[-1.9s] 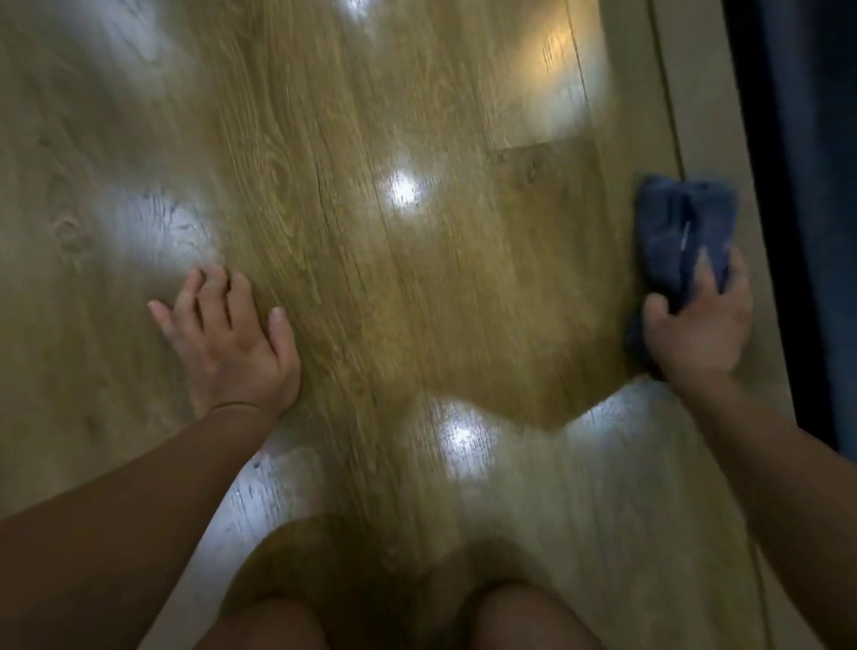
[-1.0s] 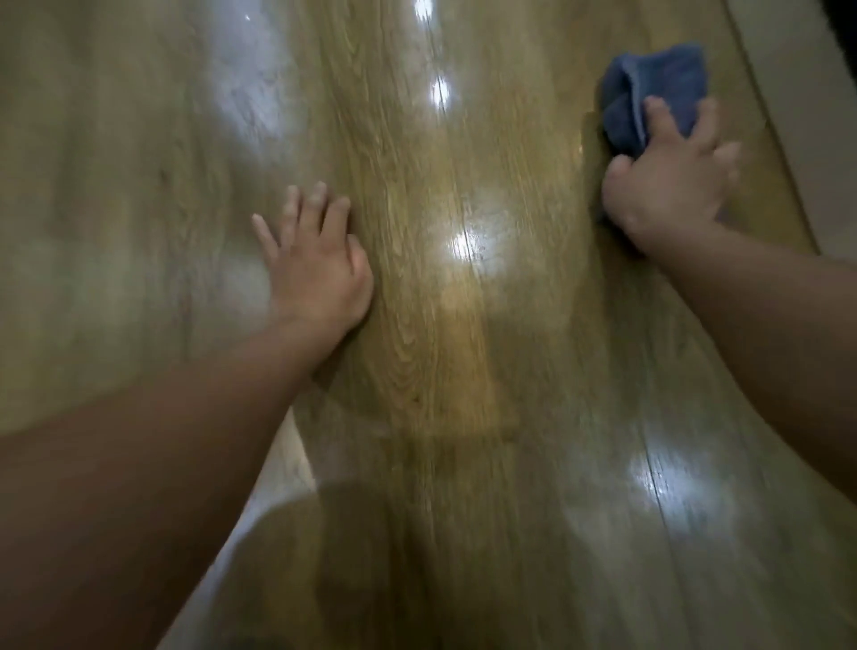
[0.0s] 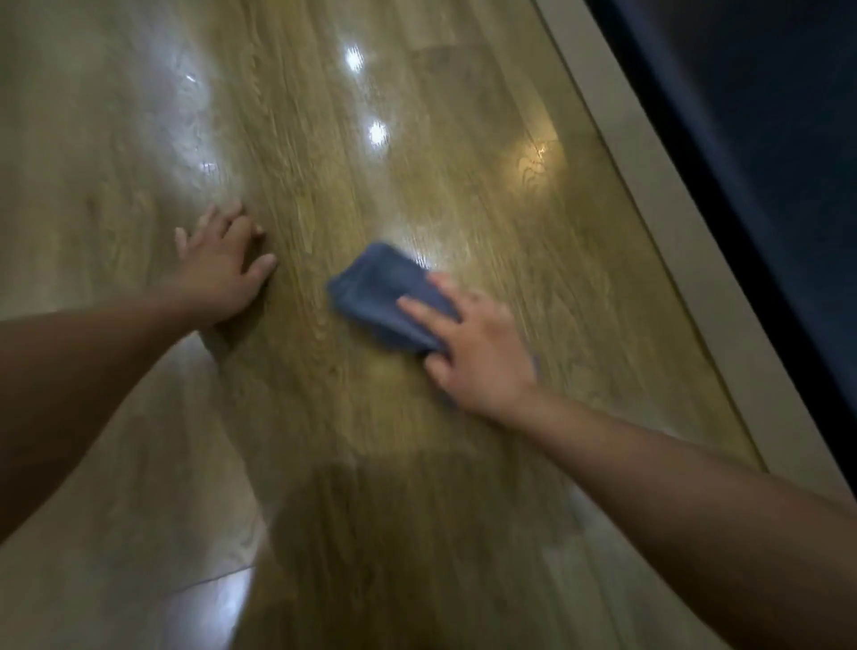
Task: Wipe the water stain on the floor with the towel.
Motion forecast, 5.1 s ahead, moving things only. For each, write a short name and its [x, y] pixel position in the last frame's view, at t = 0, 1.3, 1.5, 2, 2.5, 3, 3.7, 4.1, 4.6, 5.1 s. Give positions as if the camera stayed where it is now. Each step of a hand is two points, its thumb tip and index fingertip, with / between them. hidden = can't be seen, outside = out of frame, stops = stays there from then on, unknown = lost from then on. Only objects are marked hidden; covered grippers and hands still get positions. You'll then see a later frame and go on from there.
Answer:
blue towel: [408, 308] [559, 430] [710, 419] [532, 462] [423, 557] [532, 404] [372, 363] [598, 217] [345, 286] [379, 292]
left hand: [272, 254]/[254, 232] [272, 500]/[287, 360] [337, 577]/[308, 390] [341, 592]/[304, 415] [334, 574]/[313, 424] [334, 486]/[309, 434] [318, 351]/[293, 324] [306, 356]/[298, 344] [302, 352]/[279, 316] [386, 327]/[360, 238]
right hand: [425, 355]/[404, 294] [583, 500]/[563, 431] [668, 468]/[696, 410] [549, 528]/[531, 464] [431, 644]/[389, 578] [490, 461]/[507, 400] [379, 414]/[352, 357] [562, 252]/[591, 216] [381, 335]/[339, 297] [391, 337]/[384, 253]

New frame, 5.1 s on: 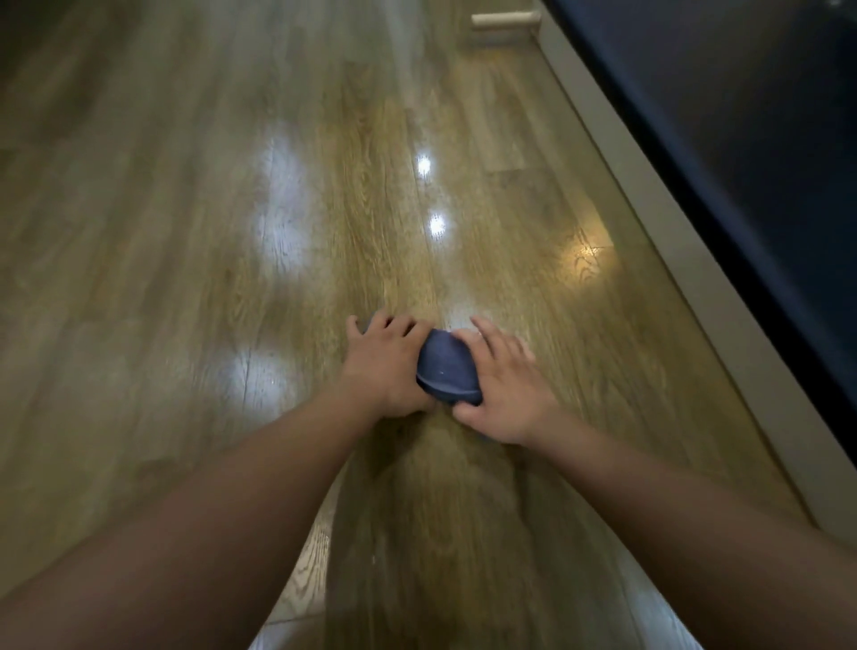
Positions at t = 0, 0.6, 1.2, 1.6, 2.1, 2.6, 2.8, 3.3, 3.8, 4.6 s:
blue towel: [447, 366] [475, 621] [443, 397] [426, 266] [403, 128] [396, 59] [395, 60] [396, 97] [421, 202] [442, 314]
left hand: [450, 399]/[435, 318] [464, 623]/[450, 556] [449, 431]/[425, 365] [428, 288]/[412, 249] [406, 132]/[391, 118] [399, 62]/[386, 51] [399, 67]/[387, 53] [400, 105]/[386, 89] [425, 218]/[402, 191] [446, 333]/[420, 294]
right hand: [454, 408]/[454, 333] [500, 630]/[471, 567] [469, 432]/[446, 366] [440, 289]/[428, 249] [413, 138]/[405, 118] [402, 66]/[399, 55] [401, 63]/[397, 52] [406, 104]/[401, 85] [430, 210]/[424, 185] [456, 331]/[453, 288]

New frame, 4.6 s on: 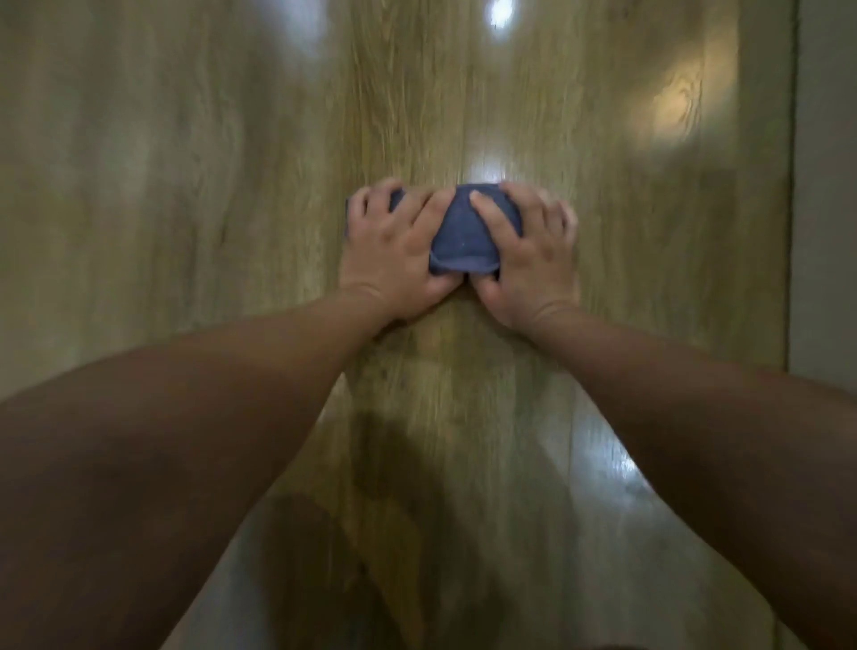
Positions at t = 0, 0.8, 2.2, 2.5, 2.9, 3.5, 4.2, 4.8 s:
blue towel: [461, 230] [479, 614] outside outside outside outside outside outside
left hand: [461, 260]/[438, 194] outside/[473, 569] outside outside outside outside outside outside
right hand: [474, 257]/[484, 195] [499, 640]/[489, 582] outside outside outside outside outside outside

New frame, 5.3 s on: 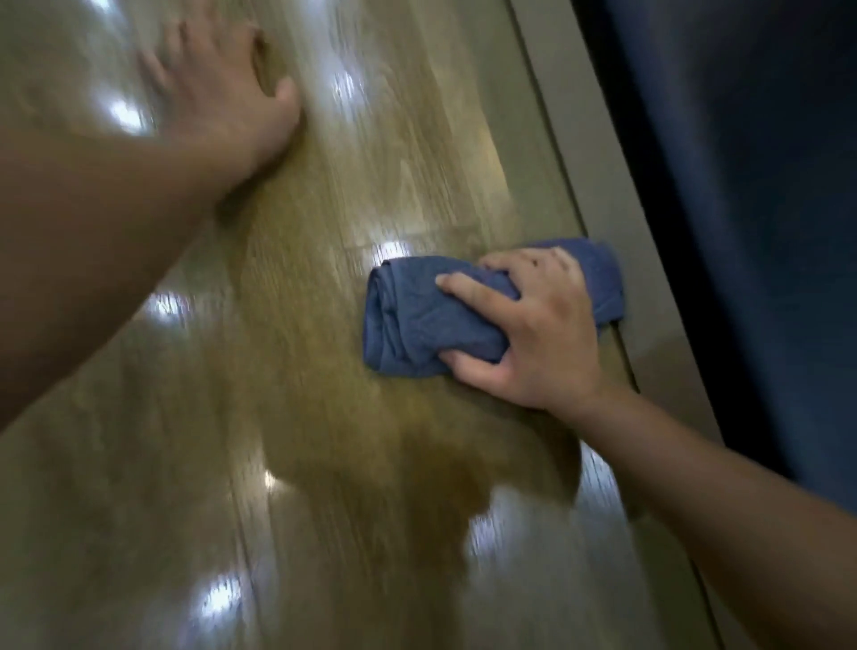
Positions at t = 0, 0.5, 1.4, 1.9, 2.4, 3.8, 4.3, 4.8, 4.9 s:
blue towel: [485, 308] [529, 463] [573, 631] outside outside outside outside outside outside
left hand: [286, 85]/[247, 40] [368, 639]/[356, 548] [375, 642]/[349, 558] outside outside outside outside outside outside
right hand: [444, 337]/[449, 271] [485, 500]/[492, 426] outside/[540, 577] outside outside outside outside outside outside

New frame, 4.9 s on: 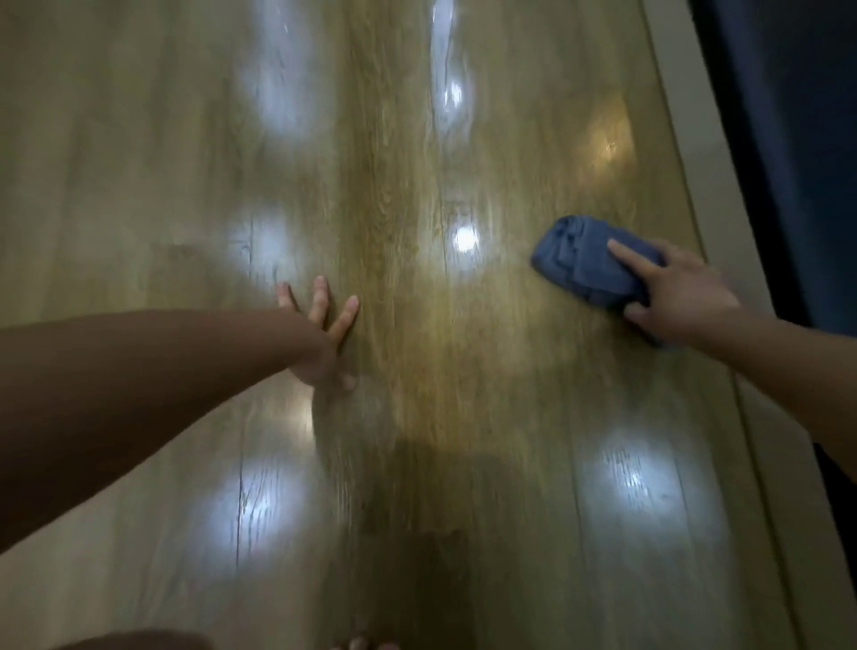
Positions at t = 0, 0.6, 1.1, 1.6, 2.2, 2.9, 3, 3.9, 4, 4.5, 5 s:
blue towel: [605, 268] [571, 299] [523, 307] [414, 407] [496, 358] [609, 493] [487, 546] [491, 544] [604, 543] [581, 506] [492, 303]
left hand: [357, 377]/[349, 295] [539, 338]/[550, 245] [508, 348]/[516, 268] [397, 451]/[395, 382] [474, 415]/[481, 334] [559, 487]/[612, 465] [434, 518]/[488, 506] [437, 495]/[516, 511] [560, 481]/[638, 503] [543, 485]/[603, 482] [449, 339]/[465, 286]
right hand: [622, 304]/[610, 236] [556, 322]/[542, 263] [534, 328]/[544, 259] [450, 422]/[413, 370] [533, 391]/[528, 332] [592, 558]/[641, 516] [475, 616]/[517, 556] [474, 619]/[522, 548] [590, 593]/[646, 547] [540, 562]/[616, 545] [512, 332]/[505, 278]

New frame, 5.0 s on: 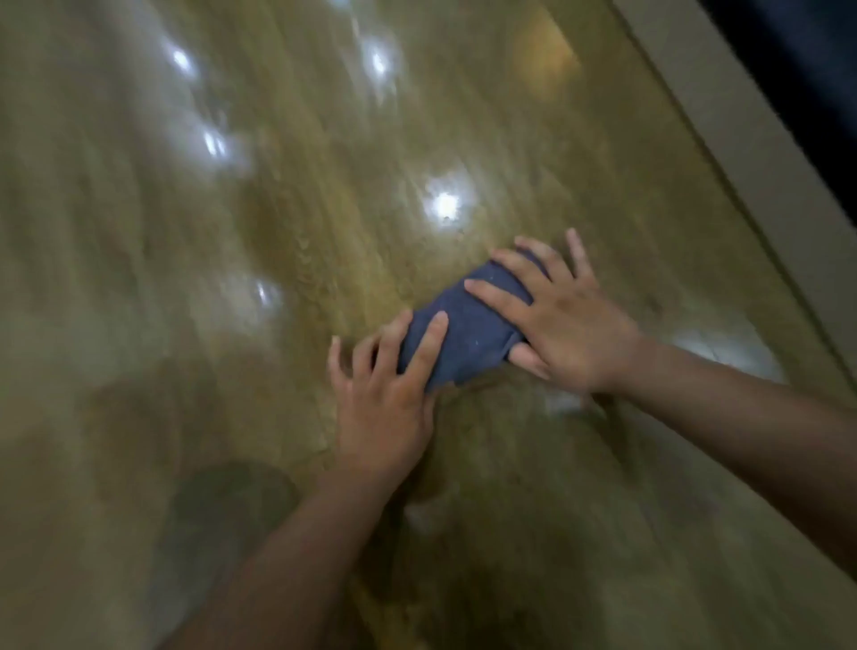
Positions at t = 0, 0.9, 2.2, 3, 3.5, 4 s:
blue towel: [469, 319] [371, 279] [305, 220] [268, 277] [233, 117] [240, 142]
left hand: [434, 379]/[428, 313] [380, 316]/[348, 262] [313, 252]/[268, 208] [275, 323]/[235, 276] [244, 147]/[198, 105] [268, 204]/[217, 166]
right hand: [504, 346]/[475, 281] [406, 291]/[394, 235] [326, 240]/[309, 184] [290, 289]/[277, 237] [250, 134]/[237, 73] [268, 182]/[244, 107]

